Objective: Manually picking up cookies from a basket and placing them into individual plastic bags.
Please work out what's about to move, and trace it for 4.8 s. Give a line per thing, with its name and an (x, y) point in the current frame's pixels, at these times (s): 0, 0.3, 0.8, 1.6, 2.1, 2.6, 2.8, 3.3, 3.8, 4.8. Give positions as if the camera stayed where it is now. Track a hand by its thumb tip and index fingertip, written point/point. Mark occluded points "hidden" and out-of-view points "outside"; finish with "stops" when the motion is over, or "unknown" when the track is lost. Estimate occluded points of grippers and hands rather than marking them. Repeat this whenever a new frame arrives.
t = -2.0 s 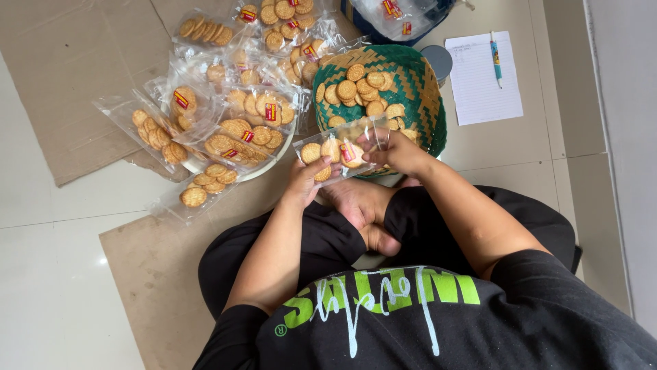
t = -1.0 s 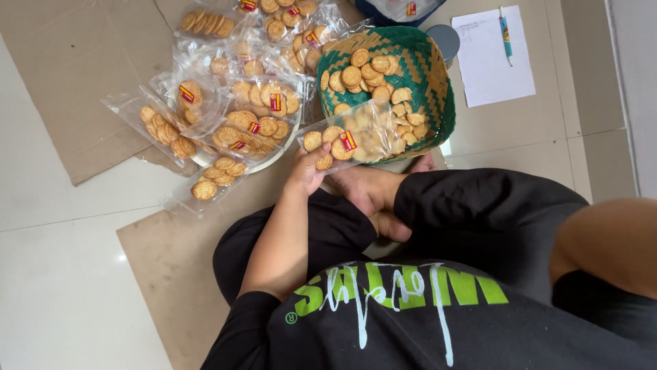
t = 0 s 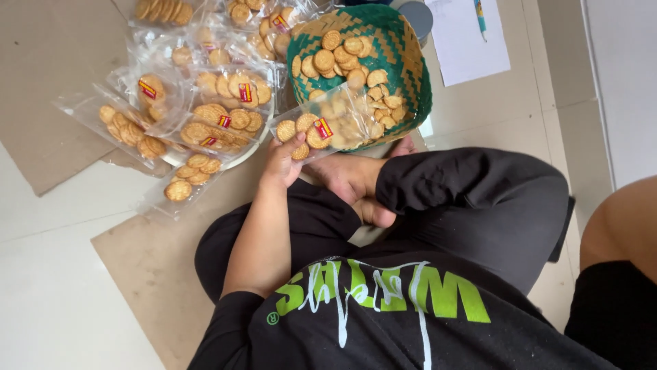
clear plastic cookie bag with red label: (320, 125) (324, 123) (297, 120) (281, 125) (283, 126) (289, 127) (290, 127) (293, 129) (300, 133) (317, 137)
round golden cookie: (318, 136) (322, 135) (297, 129) (280, 133) (282, 135) (288, 138) (290, 139) (293, 140) (298, 144) (315, 147)
round golden cookie: (356, 79) (356, 79) (356, 79) hidden hidden (365, 98) (363, 93) (360, 84) (348, 101) (334, 132)
left hand: (303, 136)/(299, 130) (309, 133)/(304, 126) (280, 132)/(277, 127) (263, 137)/(258, 134) (264, 135)/(262, 134) (270, 137)/(267, 135) (271, 138)/(268, 135) (275, 137)/(272, 135) (280, 139)/(277, 136) (301, 148)/(296, 136)
right hand: (462, 196)/(480, 184) (499, 210)/(525, 201) (450, 94)/(485, 61) (344, 85)/(345, 56) (346, 92)/(347, 85) (368, 101)/(369, 95) (366, 98)/(369, 88) (366, 90)/(377, 73) (352, 104)/(357, 87) (336, 132)/(343, 131)

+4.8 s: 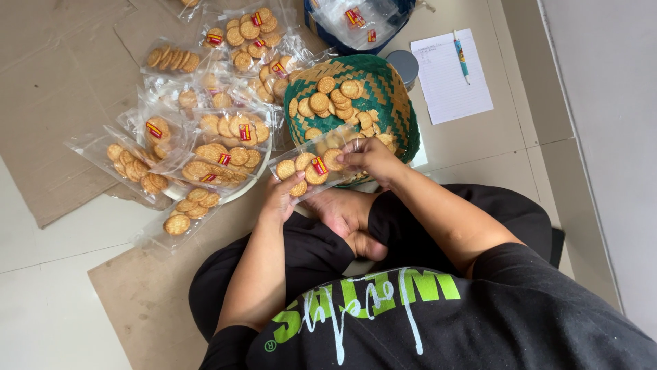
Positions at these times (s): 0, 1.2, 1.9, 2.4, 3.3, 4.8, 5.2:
clear plastic cookie bag with red label: (318, 163) (319, 167) (334, 191) (335, 195) (304, 168) (330, 185) (333, 189)
round golden cookie: (334, 159) (330, 158) (337, 179) (334, 186) (296, 166) (322, 184) (325, 187)
left hand: (303, 173)/(299, 163) (306, 177)/(301, 165) (331, 207)/(333, 191) (337, 207)/(338, 190) (303, 171)/(302, 158) (330, 196)/(332, 174) (334, 203)/(336, 179)
right hand: (336, 158)/(342, 158) (341, 162)/(338, 159) (351, 186)/(347, 180) (342, 185)/(339, 174) (348, 131)/(356, 99) (353, 142)/(357, 126) (352, 140)/(351, 128)

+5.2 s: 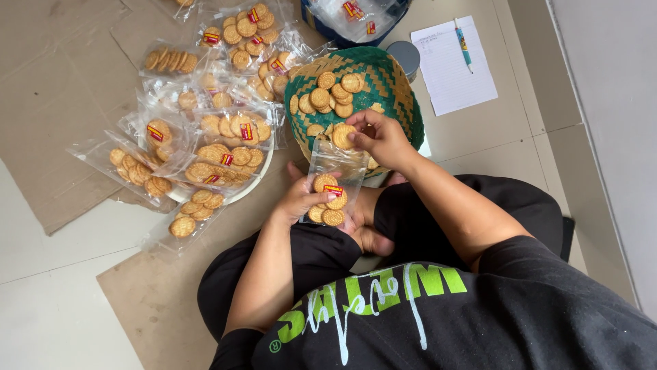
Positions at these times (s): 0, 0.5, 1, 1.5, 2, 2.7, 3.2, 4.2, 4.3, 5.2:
clear plastic cookie bag with red label: (333, 186) (331, 190) (333, 188) (333, 186) (333, 186) (288, 165) (279, 160) (317, 182) (336, 191) (382, 228)
round golden cookie: (345, 137) (344, 167) (349, 176) (344, 175) (342, 183) (292, 156) (282, 151) hidden hidden hidden
round golden cookie: hidden hidden hidden hidden hidden hidden hidden (416, 133) (406, 152) (407, 178)
left hand: (335, 200)/(336, 175) (333, 200)/(332, 177) (336, 199)/(333, 179) (335, 193)/(333, 172) (333, 188)/(334, 169) (287, 158)/(281, 149) (266, 157)/(269, 147) (304, 171)/(312, 165) (325, 181)/(331, 174) (388, 236)/(388, 208)
right hand: (349, 135)/(348, 123) (345, 178)/(334, 172) (352, 180)/(352, 169) (346, 173)/(345, 164) (351, 174)/(351, 169) (372, 119)/(370, 117) (343, 110)/(352, 106) (417, 135)/(419, 126) (406, 157)/(406, 146) (411, 182)/(416, 160)

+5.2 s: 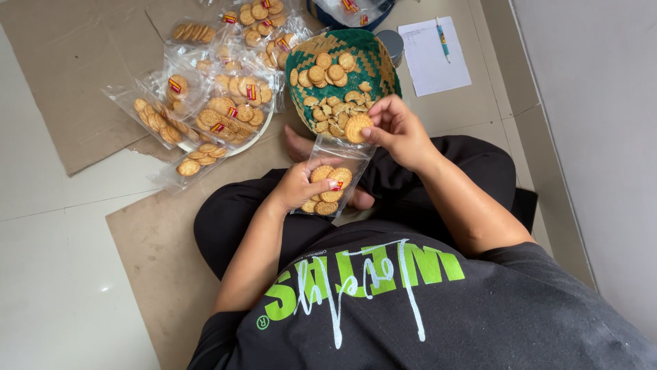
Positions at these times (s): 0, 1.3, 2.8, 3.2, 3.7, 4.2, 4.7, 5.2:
clear plastic cookie bag with red label: (333, 179) (320, 173) (326, 151) (320, 154) (326, 157) (325, 166) (326, 159) (335, 158)
round golden cookie: (358, 128) (327, 164) (321, 139) (315, 141) (317, 144) (320, 152) (322, 147) (333, 151)
left hand: (337, 186)/(340, 160) (327, 174)/(328, 160) (311, 124)/(308, 126) (304, 129)/(306, 130) (303, 132)/(307, 133) (314, 142)/(312, 141) stops
right hand: (362, 132)/(369, 111) (335, 168)/(327, 154) (314, 127)/(320, 123) (316, 120)/(320, 124) (348, 116)/(347, 108) (310, 139)/(314, 137) (313, 129)/(320, 130) (337, 138)/(345, 138)

